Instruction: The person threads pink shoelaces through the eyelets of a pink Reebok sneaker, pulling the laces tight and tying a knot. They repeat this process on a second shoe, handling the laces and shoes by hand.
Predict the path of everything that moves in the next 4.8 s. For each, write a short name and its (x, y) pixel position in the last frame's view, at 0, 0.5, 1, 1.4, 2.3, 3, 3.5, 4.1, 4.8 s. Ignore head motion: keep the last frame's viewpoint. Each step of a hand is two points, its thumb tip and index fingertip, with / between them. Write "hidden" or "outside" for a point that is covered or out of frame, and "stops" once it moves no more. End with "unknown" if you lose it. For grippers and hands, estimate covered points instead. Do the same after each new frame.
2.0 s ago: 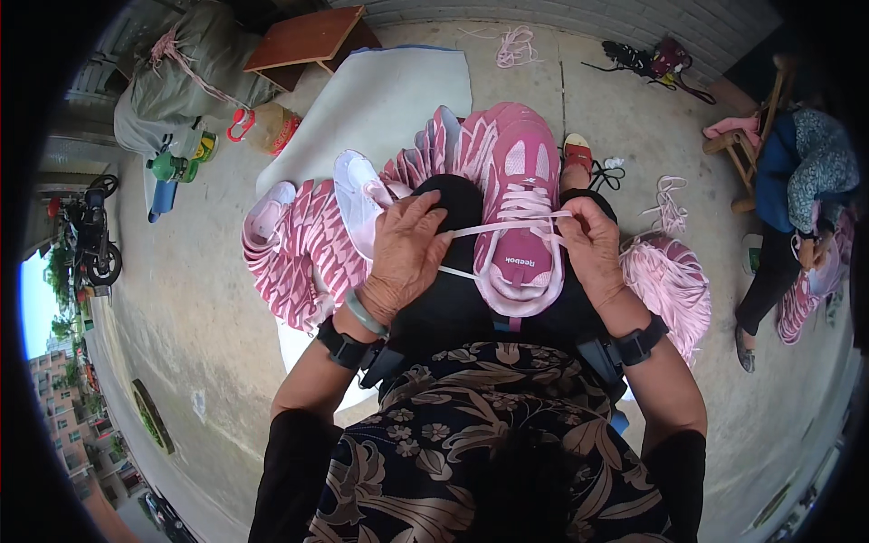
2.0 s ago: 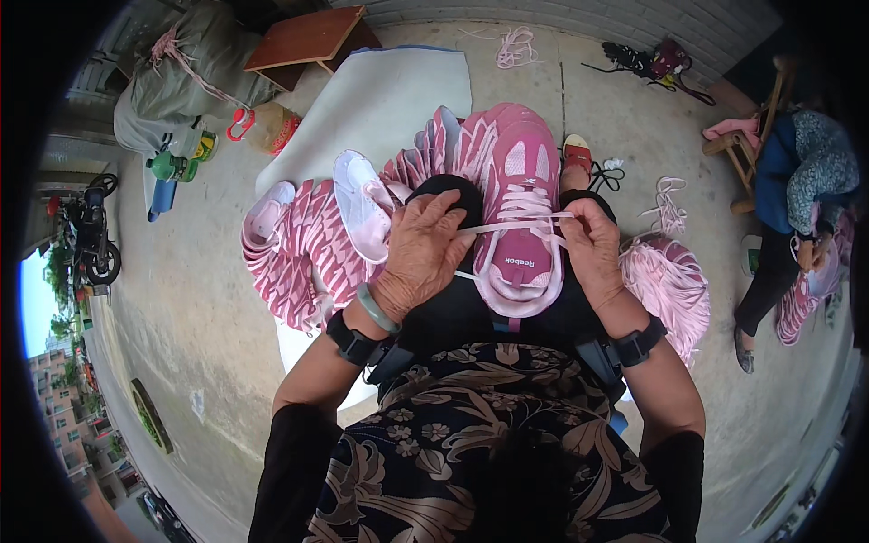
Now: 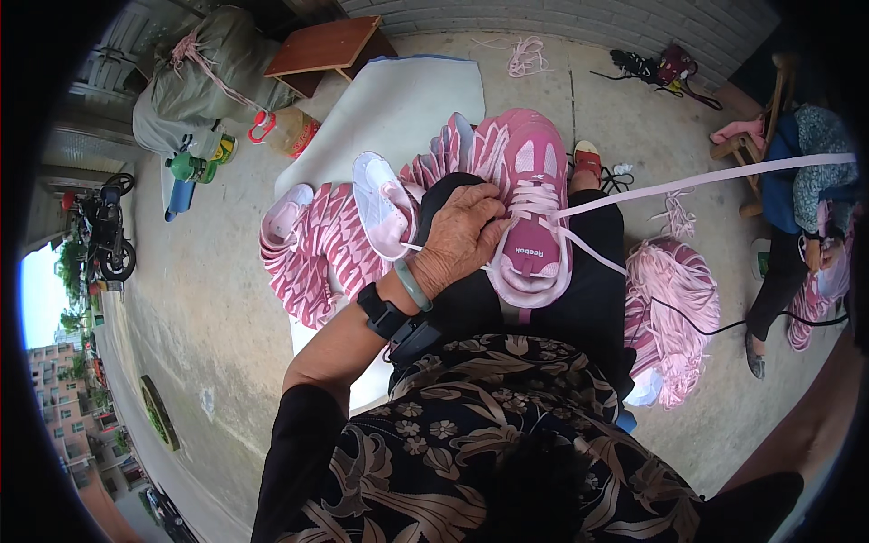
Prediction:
left hand: (504, 227)/(501, 207) (517, 243)/(519, 222) (515, 232)/(522, 220) (513, 228)/(520, 217) (526, 222)/(524, 214) (530, 228)/(529, 214) (444, 200)/(440, 193) (488, 227)/(496, 213) (282, 222)/(282, 212)

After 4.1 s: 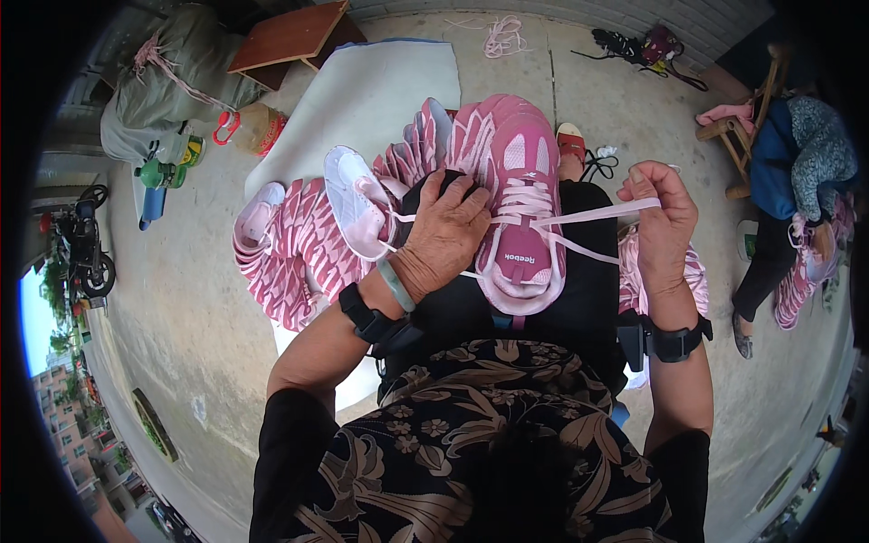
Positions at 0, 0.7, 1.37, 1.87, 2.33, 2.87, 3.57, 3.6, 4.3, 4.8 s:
left hand: (472, 228)/(480, 212) (253, 231)/(252, 221) (164, 240)/(170, 246) (435, 265)/(425, 285) (485, 192)/(486, 214) (476, 205)/(481, 213) (490, 210)/(489, 226) (491, 210)/(489, 225) (514, 234)/(490, 218) (501, 245)/(496, 213)
right hand: (633, 173)/(630, 170) (598, 261)/(601, 244) (821, 266)/(822, 254) (613, 277)/(612, 295) (575, 223)/(564, 230) (558, 226)/(556, 223) (564, 232)/(566, 234) (564, 233)/(566, 235) (572, 234)/(585, 239) (514, 233)/(517, 224)

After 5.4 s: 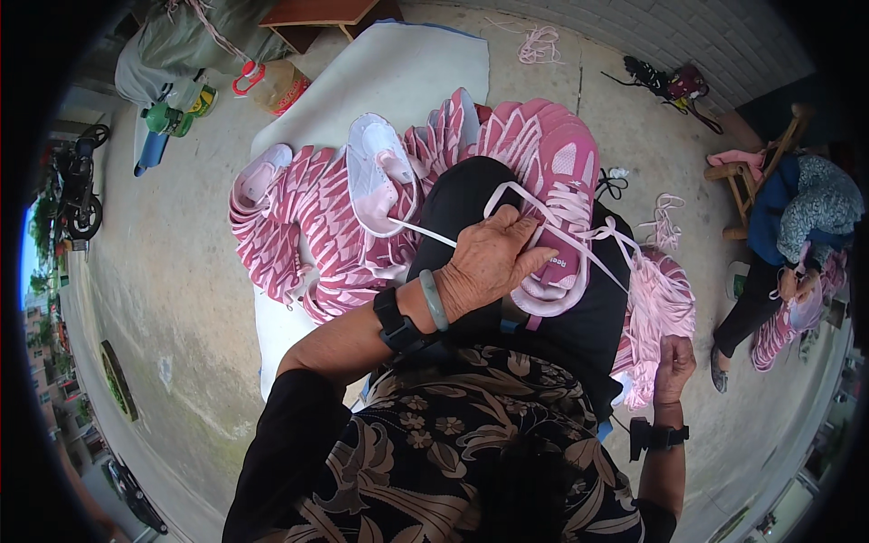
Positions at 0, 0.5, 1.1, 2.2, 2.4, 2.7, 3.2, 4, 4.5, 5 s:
pink shoelace: (565, 220) (556, 213) (549, 213) (579, 224) (569, 225) (543, 217) (548, 217) (562, 223) (568, 222) (542, 211)
left hand: (538, 253)/(534, 221) (506, 194)/(506, 186) (518, 172)/(517, 197) (561, 240)/(564, 226) (532, 245)/(536, 235) (298, 233)/(294, 233) (255, 224)/(267, 229) (264, 241)/(261, 230) (251, 183)/(255, 184) (313, 167)/(317, 165)
right hand: (664, 336)/(665, 342) (613, 291)/(618, 263) (664, 327)/(662, 324) (572, 257)/(582, 221) (560, 270)/(596, 226) (568, 277)/(605, 236) (585, 232)/(587, 225) (712, 324)/(712, 318) (773, 281)/(775, 287) (623, 253)/(616, 265)

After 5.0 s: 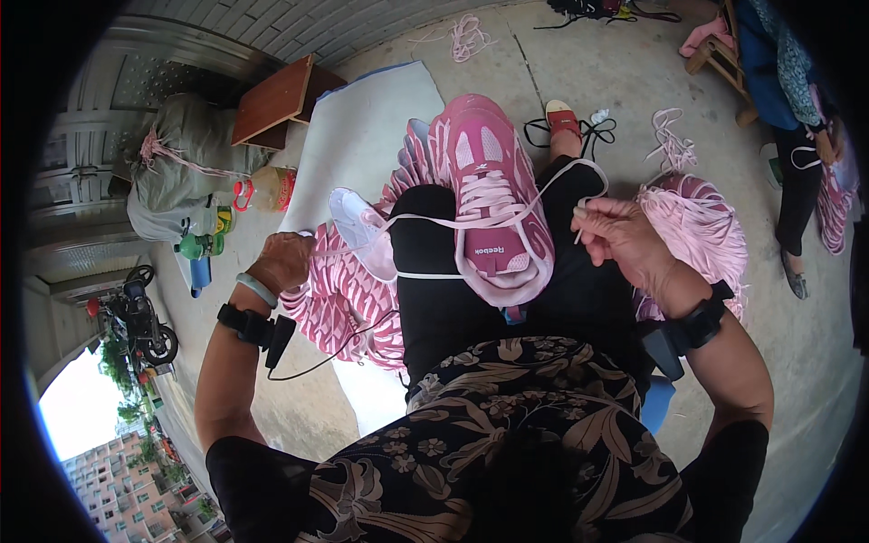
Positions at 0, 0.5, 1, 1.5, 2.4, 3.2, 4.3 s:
left hand: (303, 255)/(307, 251) (319, 200)/(322, 229) (421, 236)/(429, 241) (464, 225)/(469, 228) (422, 208)/(432, 204) (511, 239)/(509, 226) (357, 301)/(356, 300)
right hand: (580, 208)/(581, 223) (532, 217)/(528, 218) (534, 228)/(529, 221) (513, 258)/(523, 255) (596, 282)/(594, 287) (534, 248)/(530, 218) (539, 245)/(560, 202)

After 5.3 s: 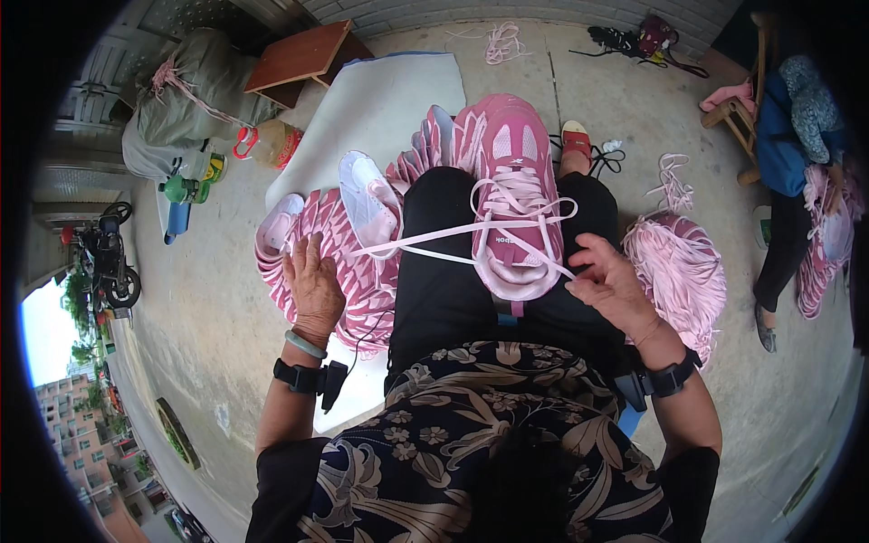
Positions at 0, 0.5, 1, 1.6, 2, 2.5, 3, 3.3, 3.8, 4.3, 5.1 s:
pink shoelace: (517, 210) (518, 207) (512, 202) (511, 204) (508, 203) (522, 203) (539, 198) (543, 199) (537, 202) (524, 197) (515, 193)
left hand: (332, 266)/(331, 262) (444, 238)/(455, 214) (320, 197)/(316, 200) (442, 231)/(448, 244) (445, 221)/(450, 234) (469, 217)/(473, 230) (491, 212)/(485, 221) (499, 215)/(491, 225) (477, 198)/(479, 208) (534, 244)/(535, 235) (543, 231)/(544, 233)
right hand: (579, 274)/(579, 258) (692, 252)/(685, 238) (588, 246)/(588, 264) (558, 226)/(557, 232) (554, 225)/(558, 230) (549, 239)/(557, 248) (498, 247)/(501, 247) (512, 240)/(503, 232) (558, 279)/(552, 277) (556, 259)/(567, 225) (562, 246)/(563, 220)

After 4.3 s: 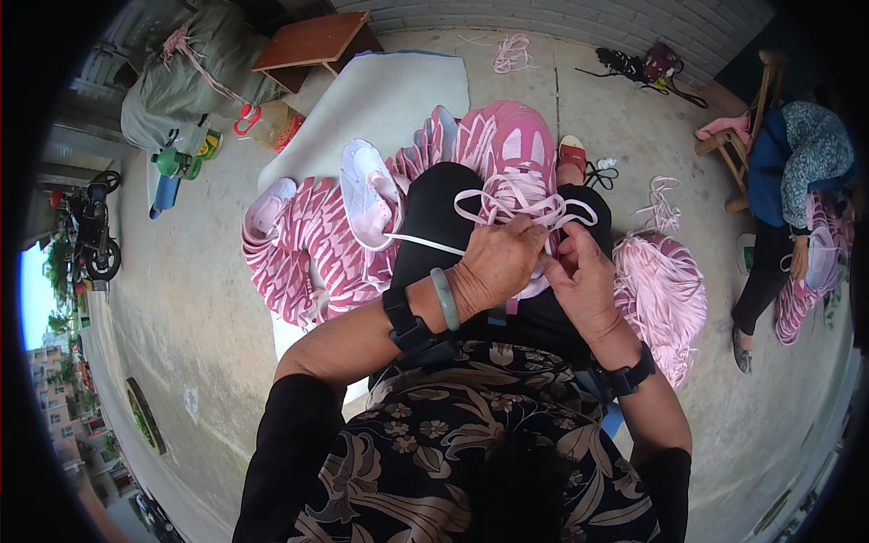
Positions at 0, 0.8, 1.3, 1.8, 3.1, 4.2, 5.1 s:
pink Reebok sneaker upper: (520, 204) (521, 206) (520, 208) (521, 209) (522, 210) (553, 219) (526, 189)
pink shoelace: (523, 201) (514, 197) (515, 219) (525, 214) (522, 222) (556, 238) (529, 196)
pink sneaker upper with white lining: (371, 193) (371, 193) (371, 193) (371, 193) (371, 193) (381, 198) (387, 170)
left hand: (534, 245)/(536, 235) (542, 234)/(543, 235) (466, 298)/(466, 299) (494, 200)/(504, 162) (477, 207)/(471, 211) (362, 223)/(353, 225) (312, 207)/(315, 199)
right hand: (552, 261)/(566, 230) (558, 250)/(561, 225) (570, 252)/(593, 220) (557, 217)/(561, 185) (562, 236)/(564, 236) (630, 250)/(628, 258) (564, 212)/(563, 203)

